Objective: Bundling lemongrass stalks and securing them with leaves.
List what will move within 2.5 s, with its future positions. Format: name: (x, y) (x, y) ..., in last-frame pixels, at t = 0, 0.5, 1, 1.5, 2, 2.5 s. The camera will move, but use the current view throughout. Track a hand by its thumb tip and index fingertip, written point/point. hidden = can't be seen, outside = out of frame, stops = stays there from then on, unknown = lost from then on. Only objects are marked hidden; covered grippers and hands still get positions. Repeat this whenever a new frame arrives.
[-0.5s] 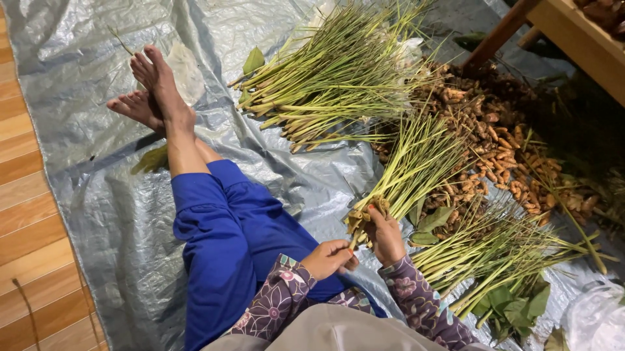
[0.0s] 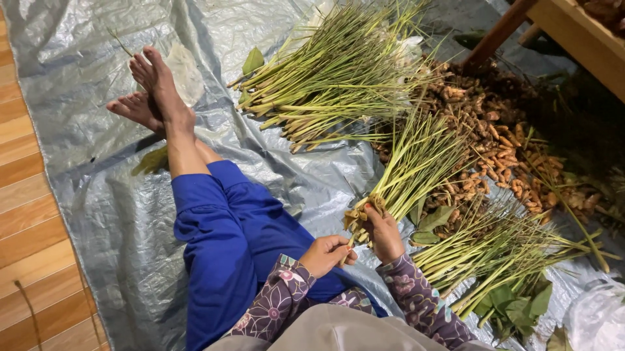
crumpled brownish wad of leaves: (365, 214) (384, 194) (395, 185) (411, 179) (358, 239) (393, 210)
left hand: (349, 249)/(353, 245) (349, 253)/(353, 250) (348, 255)/(351, 253) (347, 255)/(352, 252) (346, 247)/(349, 246) (341, 248)/(342, 237)
right hand: (364, 204)/(362, 204) (383, 190)/(382, 189) (395, 182)/(395, 181) (419, 176)/(418, 178) (352, 231)/(351, 233) (379, 206)/(381, 211)

